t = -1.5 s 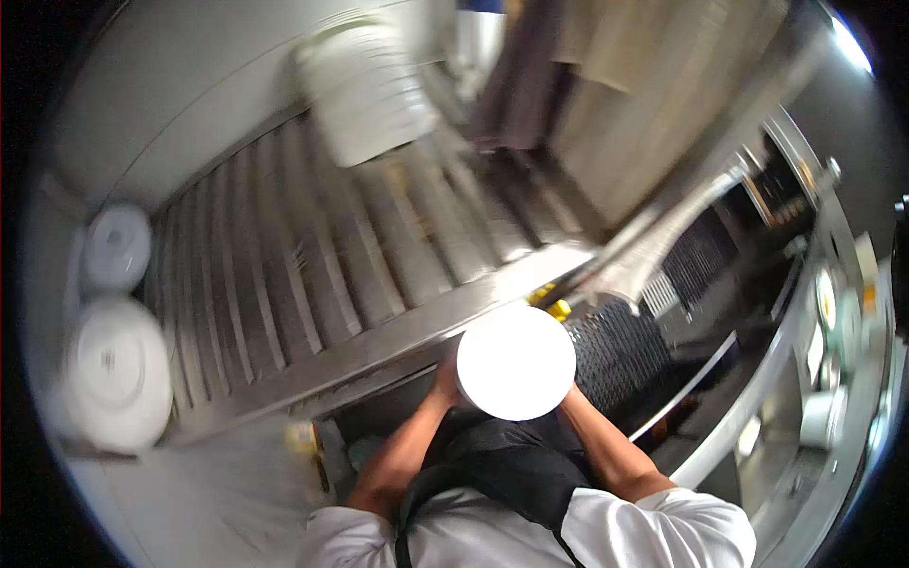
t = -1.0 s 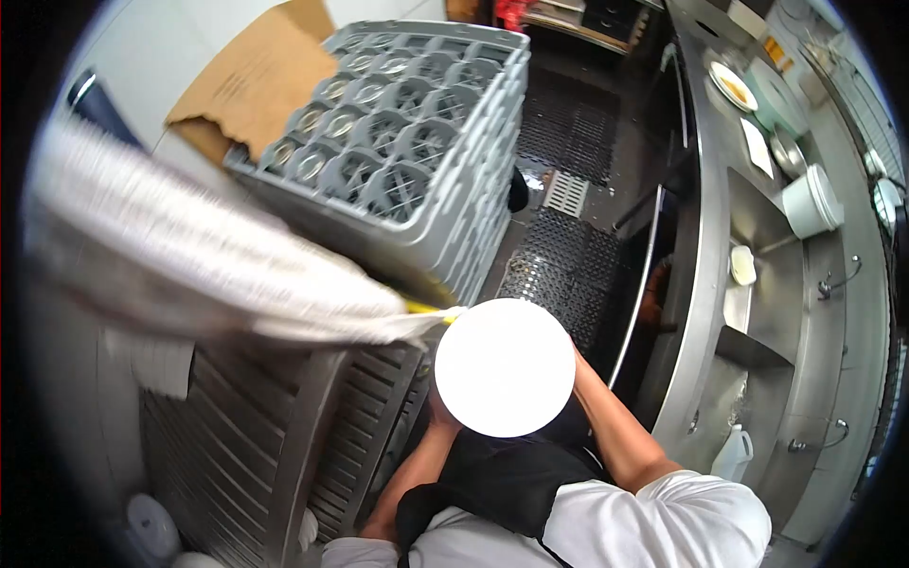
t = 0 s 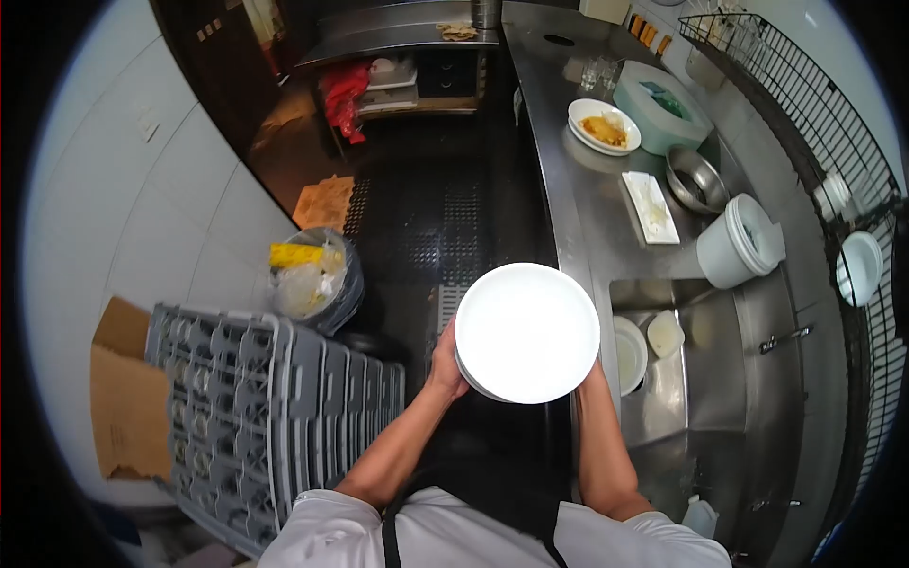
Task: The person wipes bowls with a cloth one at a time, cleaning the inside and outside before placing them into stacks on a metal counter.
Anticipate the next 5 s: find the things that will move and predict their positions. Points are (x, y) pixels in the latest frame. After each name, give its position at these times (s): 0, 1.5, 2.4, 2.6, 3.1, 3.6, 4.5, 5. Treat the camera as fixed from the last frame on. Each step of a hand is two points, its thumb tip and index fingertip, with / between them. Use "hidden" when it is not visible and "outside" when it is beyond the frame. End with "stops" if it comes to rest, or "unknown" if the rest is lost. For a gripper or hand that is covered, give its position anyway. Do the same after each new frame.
stack of white bowls: (525, 335) (418, 27) (413, 13) stops
white bowl: (527, 331) (416, 18) (413, 3) (414, 2) outside outside outside (340, 2)
tan cloth: (456, 31) (456, 31) (456, 31) (458, 31) (466, 26) (462, 18) outside (353, 2)
left hand: (454, 317)/(480, 308) (392, 21)/(402, 24) (394, 3)/(387, 3) (412, 2)/outside outside outside outside outside
right hand: (572, 299)/(547, 300) (431, 15)/(428, 19) (438, 14)/(443, 13) (444, 28)/(447, 23) (469, 13)/(468, 16) (467, 2)/(467, 5) outside outside

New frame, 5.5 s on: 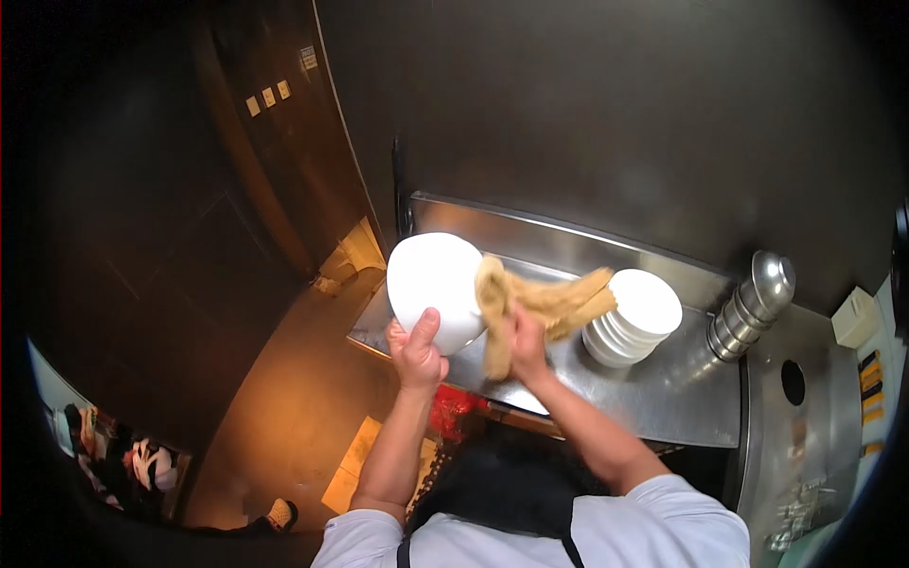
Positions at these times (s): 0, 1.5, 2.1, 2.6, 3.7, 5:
white bowl: (436, 290) (481, 272) (488, 269) (493, 336) (478, 327) (477, 341)
tan cloth: (533, 305) (517, 296) (521, 342) (549, 332) (512, 306) (497, 309)
left hand: (434, 306)/(432, 290) (515, 310)/(511, 299) (534, 317)/(526, 312) (497, 375)/(494, 376) (490, 363)/(466, 350) (498, 367)/(467, 355)
right hand: (496, 315)/(492, 283) (521, 296)/(519, 260) (545, 273)/(527, 260) (564, 272)/(563, 253) (490, 308)/(491, 305) (465, 322)/(468, 302)

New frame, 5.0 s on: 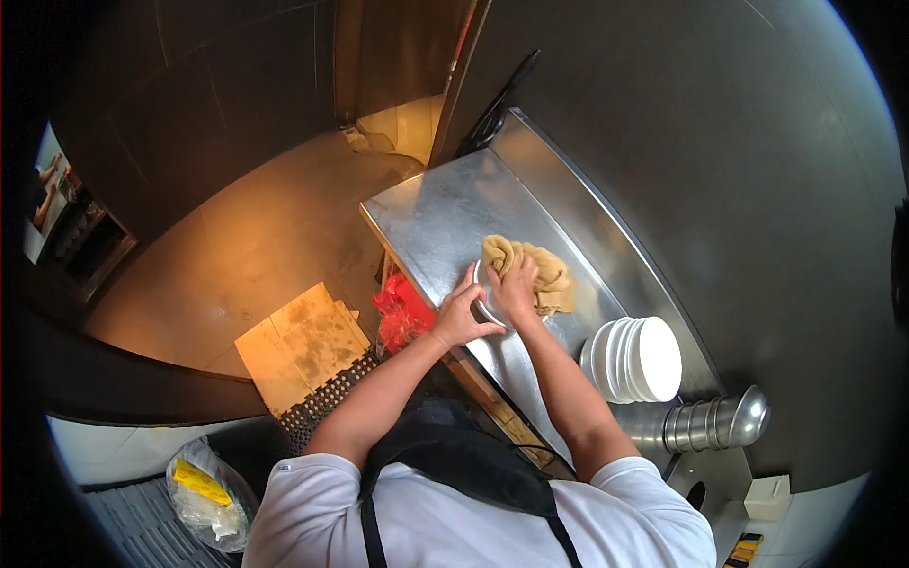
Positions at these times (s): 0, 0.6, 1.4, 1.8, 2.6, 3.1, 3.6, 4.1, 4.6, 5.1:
white bowl: (493, 290) (501, 291) (515, 281) (514, 282) (587, 301) (588, 301) (547, 208) (516, 217) (521, 211) (521, 211)
tan cloth: (533, 273) (519, 258) (507, 278) (674, 278) (617, 283) (641, 256) (527, 347) (583, 447) (674, 462) (668, 444)
left hand: (502, 331)/(480, 301) (508, 329)/(484, 300) (509, 326)/(478, 277) (473, 278)/(476, 280) (585, 347)/(588, 331) (586, 327)/(589, 290) (567, 211)/(560, 193) (507, 246)/(507, 247) (637, 392)/(667, 363) (686, 366)/(678, 362)
right hand: (494, 265)/(509, 247) (499, 293)/(512, 282) (524, 259)/(502, 264) (714, 274)/(691, 264) (611, 296)/(597, 280) (653, 269)/(623, 249) (581, 311)/(569, 302) (652, 468)/(647, 451) (704, 488)/(702, 469) (702, 459)/(696, 441)

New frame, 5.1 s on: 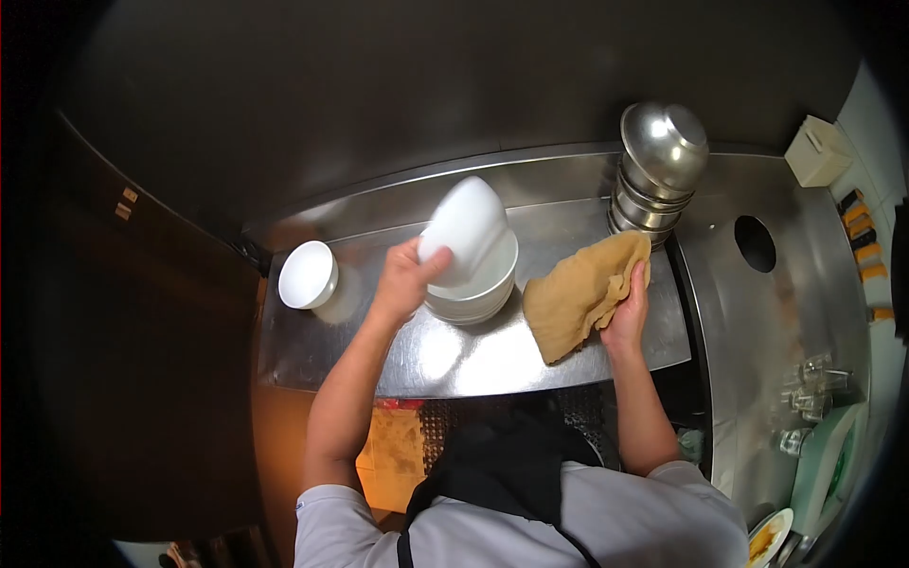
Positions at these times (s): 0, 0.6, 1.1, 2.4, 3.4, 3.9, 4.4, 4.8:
white bowl: (463, 231) (425, 233) (311, 290) (344, 361) (311, 358) (296, 332) (297, 294) (308, 309)
tan cloth: (584, 294) (574, 304) (333, 337) (287, 329) (277, 329) (361, 352) (315, 313) (320, 322)
left hand: (447, 248)/(453, 245) (361, 219)/(395, 204) (309, 347)/(320, 332) (334, 364)/(332, 349) (304, 363)/(304, 351) (249, 368)/(270, 330) (255, 326)/(279, 298) (262, 341)/(286, 309)
right hand: (646, 263)/(623, 247) (629, 291)/(610, 269) (292, 357)/(279, 316) (297, 346)/(274, 322) (270, 344)/(250, 315) (315, 260)/(314, 270) (297, 356)/(289, 312) (288, 287)/(288, 278)

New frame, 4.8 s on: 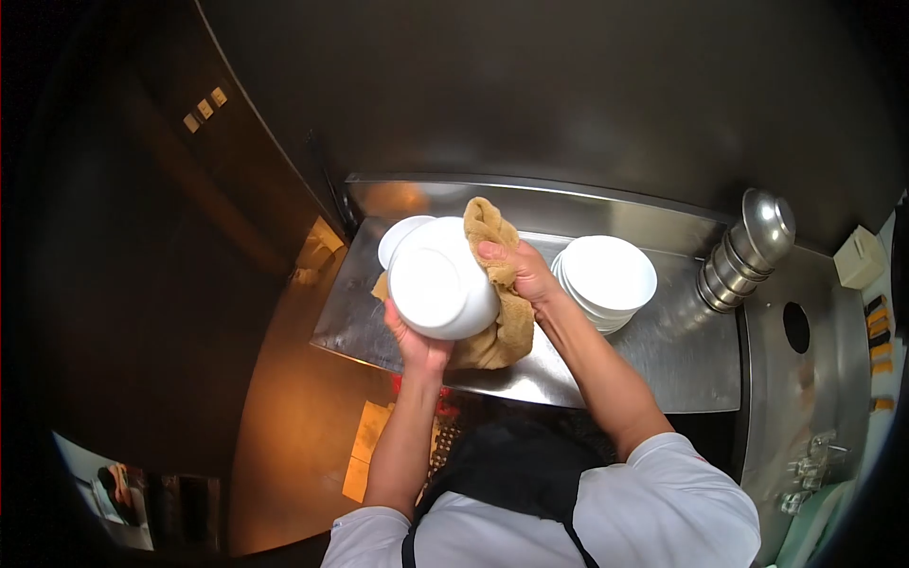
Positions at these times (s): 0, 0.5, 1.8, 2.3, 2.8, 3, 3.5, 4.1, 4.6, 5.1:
white bowl: (443, 278) (442, 316) (460, 311) (467, 321) (464, 313) (468, 312) (466, 310) (468, 320) (479, 320) (454, 321)
tan cloth: (500, 291) (490, 304) (511, 298) (512, 324) (517, 302) (512, 327) (509, 327) (517, 301) (522, 317) (494, 311)
left hand: (386, 295)/(420, 270) (427, 316)/(443, 308) (446, 333)/(435, 292) (459, 346)/(432, 315) (452, 333)/(428, 298) (455, 326)/(432, 296) (441, 318)/(430, 297) (441, 311)/(437, 293) (463, 326)/(453, 301) (417, 328)/(427, 315)
right hand: (483, 243)/(468, 235) (468, 356)/(458, 344) (463, 344)/(467, 313) (464, 357)/(460, 333) (467, 337)/(464, 317) (453, 352)/(448, 343) (458, 325)/(461, 324) (483, 336)/(479, 327) (471, 355)/(479, 347) (450, 348)/(444, 325)

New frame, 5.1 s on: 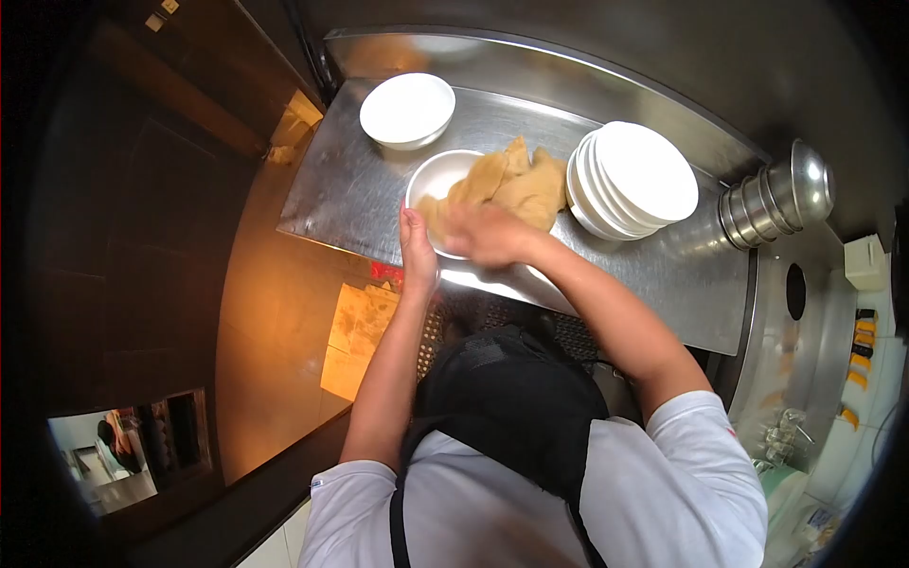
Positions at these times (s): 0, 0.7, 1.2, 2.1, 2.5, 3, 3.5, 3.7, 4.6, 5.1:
white bowl: (452, 200) (463, 204) (463, 200) (453, 204) (454, 205) (464, 192) (417, 210) (416, 189) (445, 162) (389, 88)
tan cloth: (504, 192) (514, 196) (529, 167) (523, 205) (518, 200) (520, 225) (502, 200) (461, 211) (524, 211) (695, 289)
left hand: (405, 208)/(417, 192) (411, 205)/(423, 186) (431, 209)/(420, 177) (420, 201)/(409, 177) (418, 190)/(422, 174) (424, 193)/(417, 172) (454, 207)/(448, 191) (449, 208)/(449, 197) (407, 196)/(389, 161) (350, 86)/(350, 105)
right hand: (446, 234)/(439, 204) (444, 205)/(456, 179) (491, 205)/(482, 194) (467, 239)/(460, 231) (460, 236)/(459, 233) (464, 242)/(455, 229) (467, 213)/(471, 183) (425, 248)/(411, 207) (516, 158)/(536, 147) (742, 305)/(754, 279)

